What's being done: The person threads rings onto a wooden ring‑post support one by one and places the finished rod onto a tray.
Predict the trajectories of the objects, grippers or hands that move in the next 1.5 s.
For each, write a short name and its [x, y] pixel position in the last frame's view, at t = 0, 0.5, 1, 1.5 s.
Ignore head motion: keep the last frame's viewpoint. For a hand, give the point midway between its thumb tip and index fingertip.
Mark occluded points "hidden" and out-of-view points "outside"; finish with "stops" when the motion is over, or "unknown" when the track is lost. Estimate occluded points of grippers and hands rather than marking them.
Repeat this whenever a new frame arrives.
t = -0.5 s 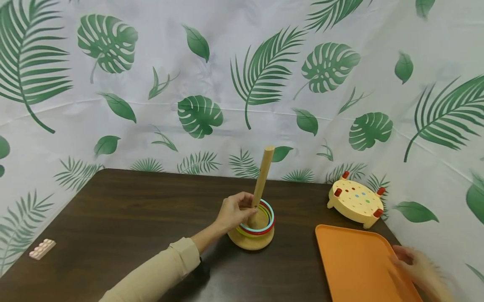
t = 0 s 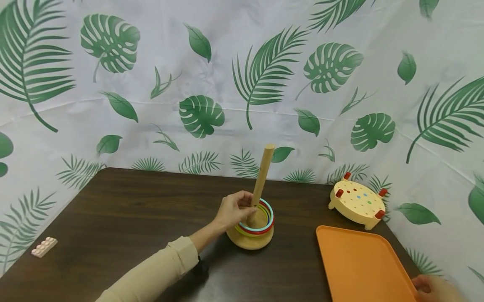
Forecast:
orange plastic tray: [345, 264] [326, 258] [270, 245] hidden

